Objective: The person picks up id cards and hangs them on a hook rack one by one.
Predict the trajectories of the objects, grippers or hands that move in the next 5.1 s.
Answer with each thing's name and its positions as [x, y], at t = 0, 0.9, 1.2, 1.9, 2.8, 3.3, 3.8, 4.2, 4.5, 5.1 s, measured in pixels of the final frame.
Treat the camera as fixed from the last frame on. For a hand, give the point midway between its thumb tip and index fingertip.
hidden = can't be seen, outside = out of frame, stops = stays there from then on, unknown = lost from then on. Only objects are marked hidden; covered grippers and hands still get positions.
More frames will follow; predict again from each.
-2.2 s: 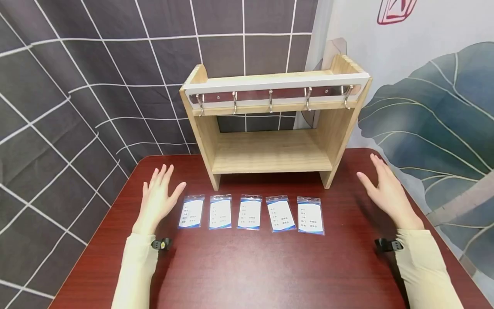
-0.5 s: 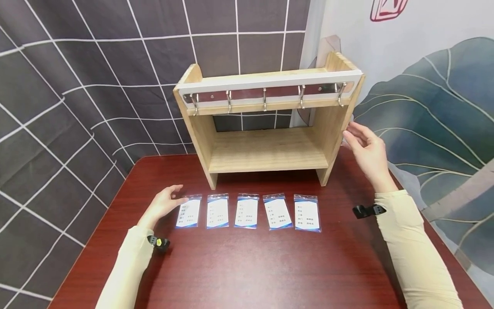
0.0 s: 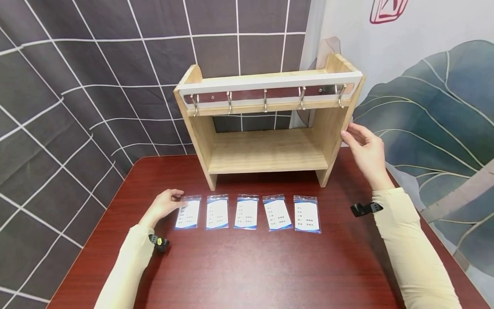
white and blue ID card in plastic sleeve: [188, 213] [189, 212] [190, 212] [190, 212] [182, 198] [184, 194] [204, 189] [226, 187] [244, 185] [274, 171]
left hand: [187, 200] [188, 203] [187, 203] [186, 203] [174, 190] [176, 185] [196, 179] [219, 175] [239, 172] [271, 156]

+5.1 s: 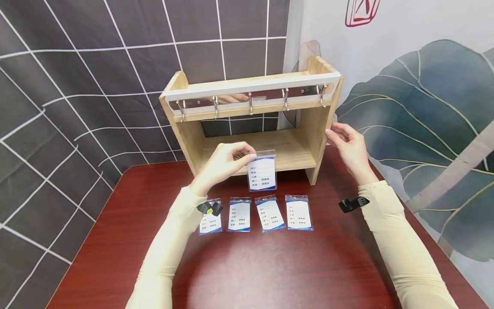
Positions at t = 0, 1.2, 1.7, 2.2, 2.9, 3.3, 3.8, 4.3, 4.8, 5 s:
white and blue ID card in plastic sleeve: [262, 171] [310, 138] [322, 130] [323, 123] stops
left hand: [258, 157] [309, 120] [324, 113] [327, 105] [325, 107] stops

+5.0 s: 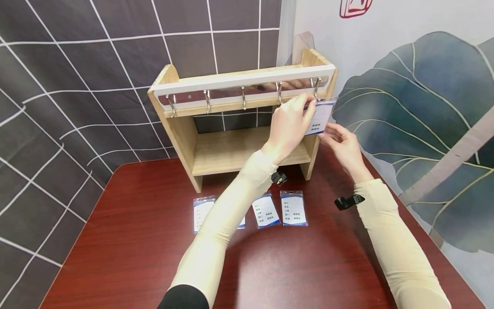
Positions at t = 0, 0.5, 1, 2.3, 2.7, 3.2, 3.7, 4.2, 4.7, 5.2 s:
left hand: [318, 100] [318, 99] [315, 100] [307, 110] [291, 127] [263, 145] [233, 156] [210, 163] [199, 175] [199, 187]

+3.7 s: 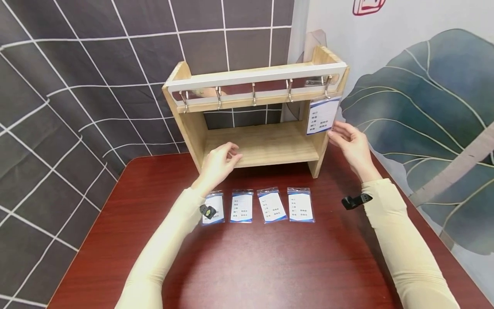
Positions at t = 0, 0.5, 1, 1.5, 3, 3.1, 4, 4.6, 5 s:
left hand: [243, 152] [220, 158] [210, 169] [208, 181] [211, 196] stops

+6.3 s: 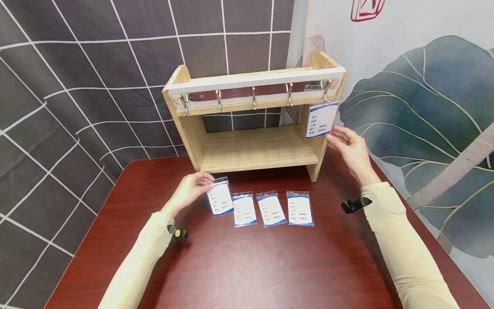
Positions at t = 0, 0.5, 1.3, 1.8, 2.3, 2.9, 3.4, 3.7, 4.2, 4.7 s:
white and blue ID card in plastic sleeve: [220, 197] [221, 191] [232, 178] [255, 162] [274, 154] [288, 138] [292, 129] [293, 125] stops
left hand: [216, 184] [217, 176] [229, 162] [254, 145] [273, 135] [289, 119] [293, 107] stops

